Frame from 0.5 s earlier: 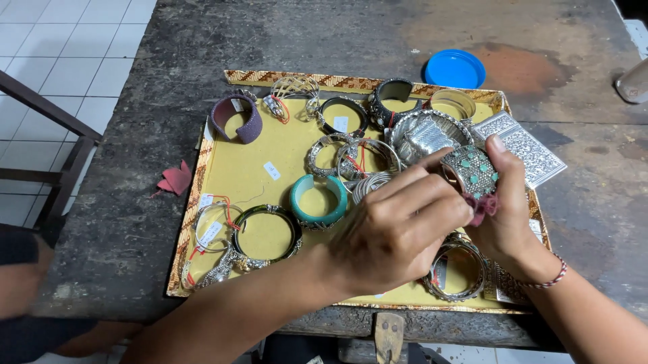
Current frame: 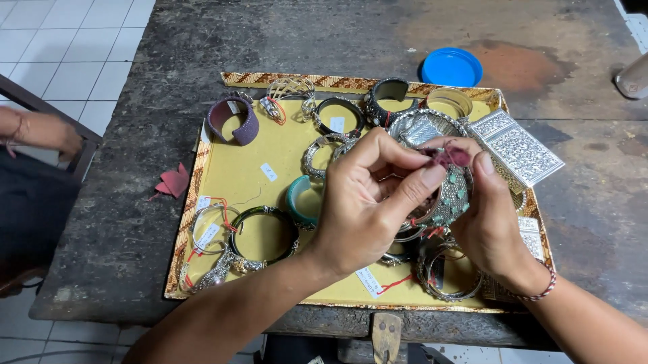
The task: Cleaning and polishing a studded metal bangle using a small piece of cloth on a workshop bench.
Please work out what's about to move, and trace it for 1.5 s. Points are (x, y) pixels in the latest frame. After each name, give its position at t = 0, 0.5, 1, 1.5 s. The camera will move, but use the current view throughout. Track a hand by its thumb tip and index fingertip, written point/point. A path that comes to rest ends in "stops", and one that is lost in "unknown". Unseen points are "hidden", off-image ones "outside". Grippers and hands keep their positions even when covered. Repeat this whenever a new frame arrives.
small maroon polishing cloth: (449, 156) (483, 186) (438, 159) (445, 166)
left hand: (437, 174)/(421, 173) (445, 192)/(465, 186) (418, 172)/(415, 172) (431, 172)/(430, 177)
right hand: (479, 156)/(434, 151) (482, 143)/(430, 156) (469, 166)/(435, 161) (457, 163)/(435, 184)

